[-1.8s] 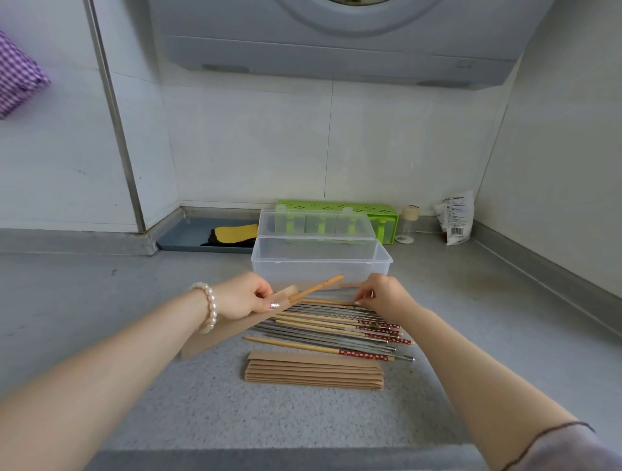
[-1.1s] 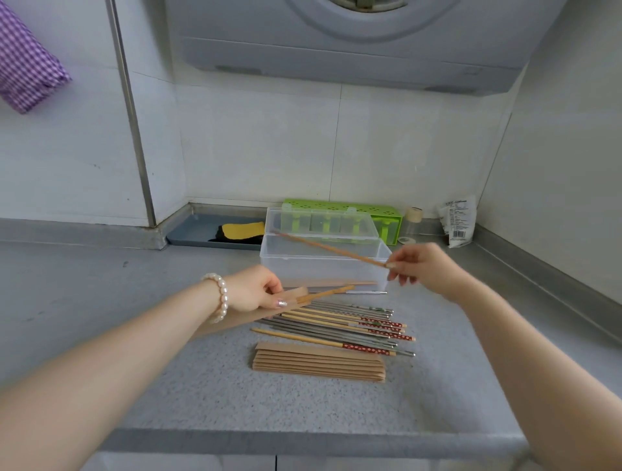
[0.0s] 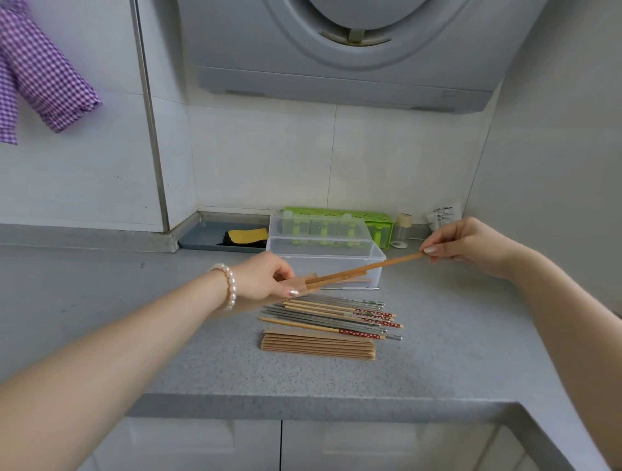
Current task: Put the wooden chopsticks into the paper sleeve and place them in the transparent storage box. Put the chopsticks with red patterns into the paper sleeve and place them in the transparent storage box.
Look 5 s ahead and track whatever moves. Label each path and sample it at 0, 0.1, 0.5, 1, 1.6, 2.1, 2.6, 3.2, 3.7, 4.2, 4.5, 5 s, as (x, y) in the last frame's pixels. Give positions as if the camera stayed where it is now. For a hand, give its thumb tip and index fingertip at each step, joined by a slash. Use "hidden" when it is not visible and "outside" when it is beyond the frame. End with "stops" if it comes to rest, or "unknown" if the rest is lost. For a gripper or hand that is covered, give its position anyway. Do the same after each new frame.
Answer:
brown paper sleeve: (259, 296) (261, 297) (271, 301) (272, 303) (267, 304) (265, 308) (277, 295) (313, 247) (304, 259) (305, 265) stops
plain wooden chopstick: (321, 284) (323, 284) (331, 286) (331, 289) (328, 283) (324, 281) (333, 278) (350, 235) (338, 248) (341, 259) stops
plain wooden chopstick: (369, 267) (364, 269) (334, 279) (331, 283) (328, 279) (323, 276) (332, 274) (349, 233) (338, 246) (341, 258) stops
left hand: (300, 292)/(299, 293) (306, 291)/(305, 292) (315, 294)/(316, 293) (314, 297)/(317, 295) (313, 293)/(316, 290) (311, 293)/(312, 291) (319, 286)/(322, 283) (277, 238)/(281, 241) (276, 248)/(279, 246) (303, 255)/(294, 268) (326, 335)/(323, 329) (323, 348)/(320, 334)
right hand: (425, 254)/(420, 255) (418, 256)/(413, 256) (378, 270)/(372, 265) (356, 278)/(352, 273) (382, 233)/(359, 245) (388, 252)/(364, 261) (376, 261)/(371, 264) (377, 229)/(379, 230) (365, 237)/(368, 245) (355, 255)/(366, 268) (370, 319)/(372, 316) (364, 336)/(365, 331)

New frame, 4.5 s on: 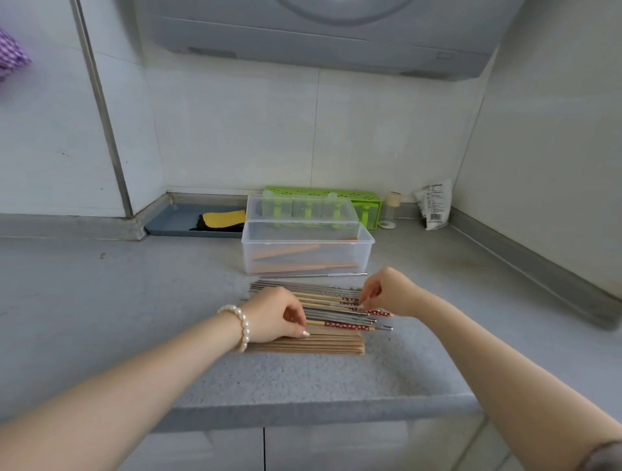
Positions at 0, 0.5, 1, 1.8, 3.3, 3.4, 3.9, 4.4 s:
brown paper sleeve: (309, 331) (306, 331) (307, 328) (308, 322) (256, 329) (256, 329) (253, 331) (250, 332)
red-patterned chopstick: (315, 322) (313, 322) (313, 316) (313, 282) (383, 264) (383, 265) (379, 261) (378, 264)
left hand: (311, 330)/(307, 323) (308, 344)/(303, 329) (307, 341)/(303, 326) (300, 324)/(301, 311) (310, 299)/(308, 297) (308, 300)/(306, 299) (300, 297)/(301, 297) (302, 292)/(305, 302)
right hand: (359, 309)/(360, 305) (352, 328)/(353, 323) (361, 313)/(350, 312) (344, 315)/(354, 318) (418, 260)/(420, 261) (419, 256)/(423, 256) (413, 253)/(417, 250) (410, 255)/(413, 251)

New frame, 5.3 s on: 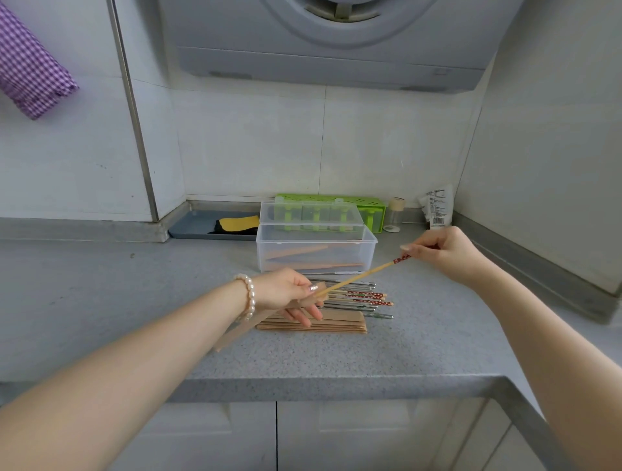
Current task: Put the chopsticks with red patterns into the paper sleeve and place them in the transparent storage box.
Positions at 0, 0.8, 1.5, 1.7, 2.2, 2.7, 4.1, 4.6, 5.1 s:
brown paper sleeve: (267, 315) (284, 318) (288, 320) (285, 320) (253, 321) (255, 328) (252, 317) (269, 322) (271, 322)
red-patterned chopstick: (367, 273) (382, 264) (333, 293) (326, 298) (297, 284) (303, 297) (302, 293) (323, 299) (324, 299)
red-patterned chopstick: hidden hidden hidden hidden (334, 290) (339, 289) (365, 266) (329, 292) (324, 295)
left hand: (319, 287)/(324, 304) (333, 290)/(332, 295) (332, 288)/(335, 296) (328, 292)/(329, 300) (293, 291)/(292, 295) (294, 309)/(294, 310) (294, 309)/(297, 298) (314, 317)/(317, 303) (313, 318)/(318, 307)
right hand: (400, 248)/(403, 256) (421, 222)/(429, 235) (348, 276)/(355, 290) (341, 282)/(344, 294) (383, 272)/(386, 276) (377, 290)/(374, 289) (417, 248)/(415, 247) (382, 270)/(371, 260) (352, 287)/(346, 281)

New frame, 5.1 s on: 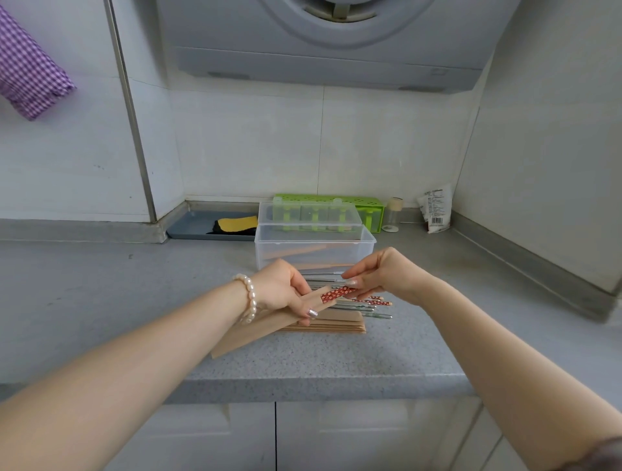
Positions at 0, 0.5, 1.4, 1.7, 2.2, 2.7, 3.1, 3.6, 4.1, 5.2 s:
brown paper sleeve: (270, 322) (269, 311) (298, 250) (299, 266) stops
red-patterned chopstick: (323, 299) (321, 284) (332, 238) (334, 268) stops
red-patterned chopstick: (323, 295) (320, 280) (331, 236) (334, 265) stops
brown paper sleeve: (321, 316) (321, 316) (321, 316) (321, 316) (313, 317) (314, 314) (313, 304) (310, 302) (301, 313) (285, 289)
red-patterned chopstick: hidden hidden (332, 296) (332, 296) (336, 297) (335, 291) (359, 243) (336, 242) (324, 251) (387, 245)
left hand: (312, 318)/(317, 307) (312, 304)/(316, 293) (281, 275)/(282, 278) (289, 281)/(290, 284) (319, 311)/(317, 302) (316, 319)/(315, 302) (318, 299)/(312, 298) (327, 299)/(328, 288) (344, 256)/(356, 283) (319, 279)/(315, 265)
right hand: (351, 287)/(345, 281) (354, 268)/(349, 268) (352, 230)/(362, 232) (355, 227)/(365, 239) (382, 306)/(382, 299) (387, 296)/(389, 298) (399, 267)/(381, 255) (360, 268)/(365, 246) (343, 264)/(351, 251) (453, 212)/(436, 223)

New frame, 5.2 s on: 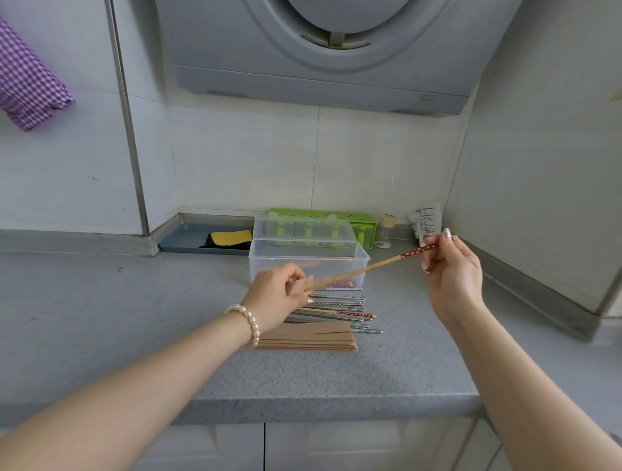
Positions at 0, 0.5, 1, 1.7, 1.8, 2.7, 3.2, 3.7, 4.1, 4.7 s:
brown paper sleeve: (277, 306) (272, 324) (276, 319) (279, 324) (276, 327) (246, 341) (249, 330) (251, 328) (264, 335) (266, 331)
red-patterned chopstick: (379, 264) (385, 263) (382, 269) (324, 300) (321, 303) (295, 310) (297, 299) (298, 310) (316, 315) (315, 314)
red-patterned chopstick: (323, 312) (323, 312) (323, 312) (323, 312) (323, 312) (324, 306) (361, 284) (359, 288) (322, 309) (315, 310)
left hand: (312, 296)/(308, 282) (308, 286)/(316, 286) (310, 292)/(318, 291) (320, 294)/(326, 299) (318, 295)/(323, 301) (290, 317)/(290, 320) (289, 319)/(294, 308) (293, 323)/(295, 314) (309, 326)/(315, 319) (308, 327)/(313, 317)
right hand: (442, 233)/(427, 243) (451, 234)/(436, 243) (440, 233)/(426, 243) (337, 281)/(345, 298) (339, 281)/(341, 299) (364, 307)/(366, 307) (406, 277)/(410, 278) (409, 270)/(408, 271) (374, 291)/(366, 284) (344, 303)/(336, 296)

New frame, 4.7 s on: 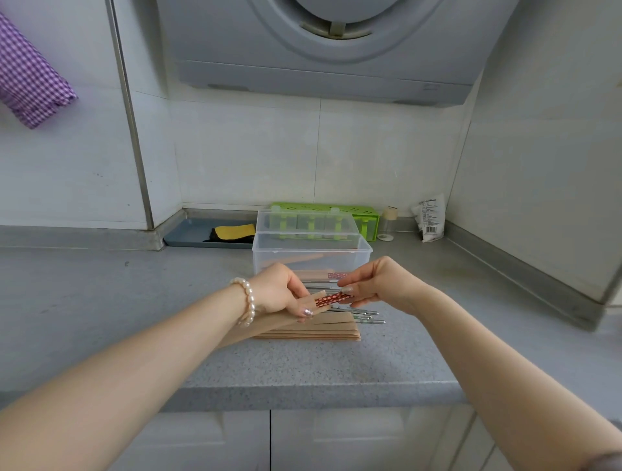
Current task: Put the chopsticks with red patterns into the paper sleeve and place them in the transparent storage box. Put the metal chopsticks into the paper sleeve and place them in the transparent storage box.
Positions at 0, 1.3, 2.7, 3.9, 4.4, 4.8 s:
brown paper sleeve: (270, 321) (269, 322) (296, 270) stops
red-patterned chopstick: (318, 304) (321, 297) (331, 274) stops
red-patterned chopstick: (318, 300) (320, 293) (331, 271) stops
brown paper sleeve: (313, 320) (313, 320) (304, 316) (303, 294) (308, 298) (294, 319)
metal chopstick: hidden hidden (323, 294) (372, 251) (359, 256) (348, 255)
left hand: (312, 317)/(316, 308) (320, 302)/(320, 288) (303, 332)/(302, 312) (317, 321)/(295, 299) (326, 319)/(297, 303) (332, 293)/(333, 306)
right hand: (347, 293)/(338, 287) (352, 279)/(352, 281) (358, 295)/(361, 295) (387, 279)/(371, 266) (347, 292)/(354, 264) (342, 292)/(355, 268)

